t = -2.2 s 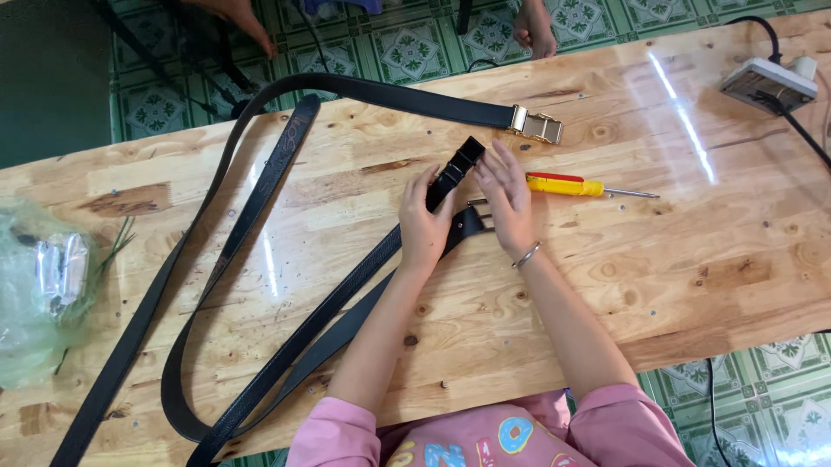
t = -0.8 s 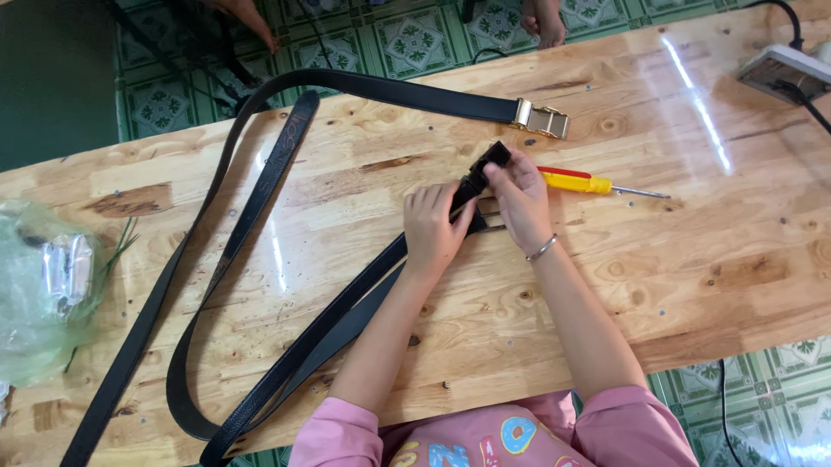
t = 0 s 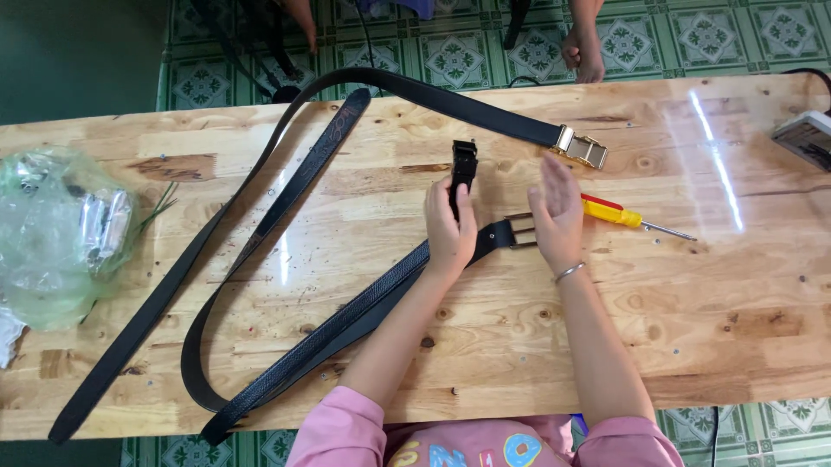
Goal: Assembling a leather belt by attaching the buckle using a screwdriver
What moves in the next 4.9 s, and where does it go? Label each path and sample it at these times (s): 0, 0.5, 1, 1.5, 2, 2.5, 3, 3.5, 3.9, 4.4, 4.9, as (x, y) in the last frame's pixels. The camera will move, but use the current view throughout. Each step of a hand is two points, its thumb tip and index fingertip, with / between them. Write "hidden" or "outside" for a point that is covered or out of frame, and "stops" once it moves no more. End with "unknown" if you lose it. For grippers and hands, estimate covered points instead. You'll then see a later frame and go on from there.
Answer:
textured belt with black buckle: (348, 315) (361, 305) (371, 298) stops
black belt with gold buckle: (277, 135) (277, 135) (271, 150) (268, 153) (255, 162) (261, 154) (260, 139) (263, 134) (263, 132) (261, 139) (261, 139)
yellow and red screwdriver: (621, 217) (621, 217) (621, 217) (621, 217) (621, 217) (621, 217) (649, 221) (599, 214) (598, 192) (619, 198) (634, 195)
left hand: (459, 188)/(462, 182) (478, 202)/(486, 178) (478, 216)/(483, 187) (468, 206)/(466, 182) (480, 192)/(489, 211) (490, 191)/(493, 210) (476, 177)/(429, 146) (510, 206)/(493, 163) (501, 197)/(496, 174) (496, 199)/(504, 176) (575, 408)/(606, 368)
right hand: (531, 192)/(549, 159) (531, 190)/(556, 151) (533, 193)/(563, 160) (533, 184)/(550, 167) (493, 215)/(525, 188) (492, 209)/(512, 180) (610, 222)/(631, 196) (611, 175)/(598, 184) (626, 179)/(604, 180) (641, 181)/(627, 187) (645, 180)/(642, 183)

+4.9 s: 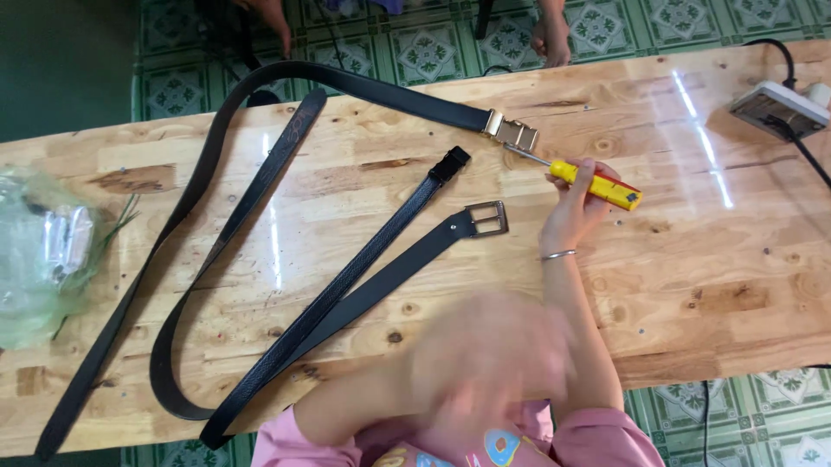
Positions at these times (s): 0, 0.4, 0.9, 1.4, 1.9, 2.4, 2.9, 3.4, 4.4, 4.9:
yellow and red screwdriver: (579, 178) (553, 201) (530, 217) (530, 221) (527, 226) (486, 211) (493, 195) (496, 193) (471, 220) (508, 197)
left hand: (517, 393)/(544, 352) outside/(498, 463) (460, 256)/(438, 219) (466, 245)/(442, 227) (463, 245)/(438, 228) (462, 244)/(437, 225) (458, 245)/(457, 219) (452, 240)/(458, 223) (500, 204)/(509, 178) (472, 227)/(502, 169)
right hand: (591, 163)/(589, 166) (581, 185)/(573, 174) (538, 203)/(540, 191) (539, 208)/(542, 196) (526, 214)/(534, 203) (449, 212)/(471, 183) (460, 208)/(483, 184) (459, 207)/(483, 189) (474, 228)/(479, 198) (486, 216)/(501, 198)

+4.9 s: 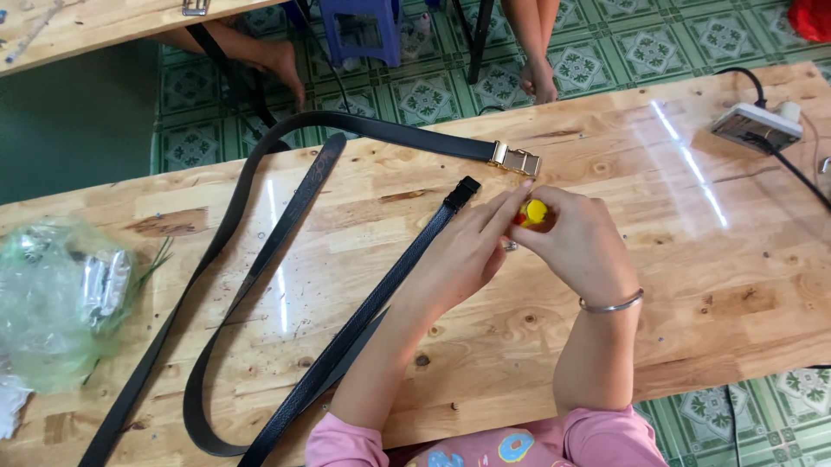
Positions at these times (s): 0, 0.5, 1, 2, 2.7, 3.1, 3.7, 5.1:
yellow and red screwdriver: (528, 214) (489, 206) (463, 200) (477, 202) (478, 194) (481, 194) (486, 206) (503, 204)
left hand: (499, 242)/(525, 188) (490, 234)/(504, 194) (476, 209)/(474, 193) (376, 410)/(438, 439) (291, 411)/(329, 440) outside (464, 249)/(440, 221) (496, 260)/(475, 244)
right hand: (512, 231)/(523, 215) (483, 233)/(481, 186) (472, 231)/(465, 162) (463, 201)/(456, 168) (467, 192)/(472, 148) (470, 189)/(472, 157) (473, 198)/(479, 166) (502, 215)/(491, 175)

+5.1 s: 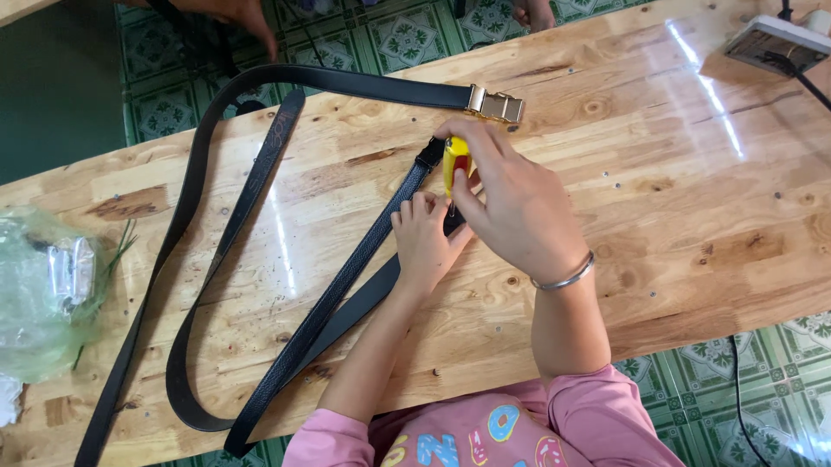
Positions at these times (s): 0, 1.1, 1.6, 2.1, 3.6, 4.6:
yellow and red screwdriver: (456, 166) (439, 183) (442, 179) (437, 172) (454, 186) (444, 182)
left hand: (472, 223)/(448, 207) (455, 220)/(451, 207) (452, 214)/(451, 198) (446, 212)/(451, 202) (456, 213)/(458, 209) (406, 196)/(415, 184)
right hand: (455, 179)/(440, 132) (430, 187)/(425, 154) (435, 183)/(424, 151) (423, 197)/(432, 146) (427, 185)/(443, 123) (420, 182)/(429, 158)

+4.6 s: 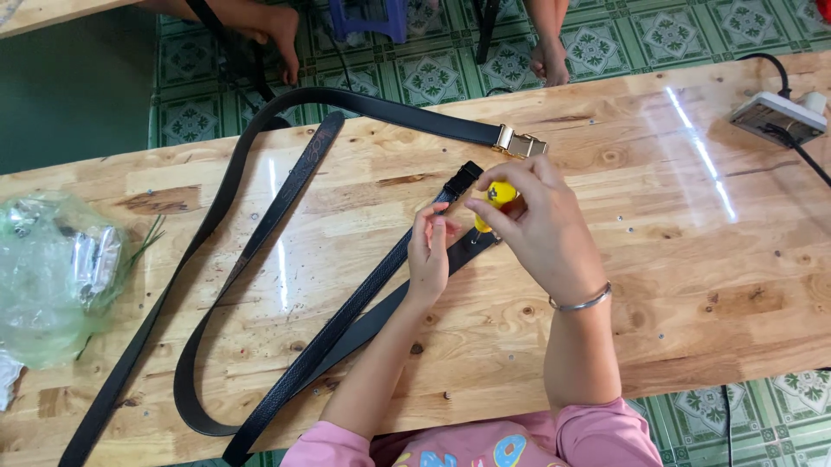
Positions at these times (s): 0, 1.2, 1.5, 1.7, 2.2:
left hand: (441, 218)/(449, 208) (427, 447)/outside (422, 450)/outside (424, 454)/outside (440, 465)/outside
right hand: (472, 204)/(481, 183) (475, 200)/(488, 172) (483, 199)/(481, 181) (491, 200)/(494, 176) (489, 204)/(488, 177)

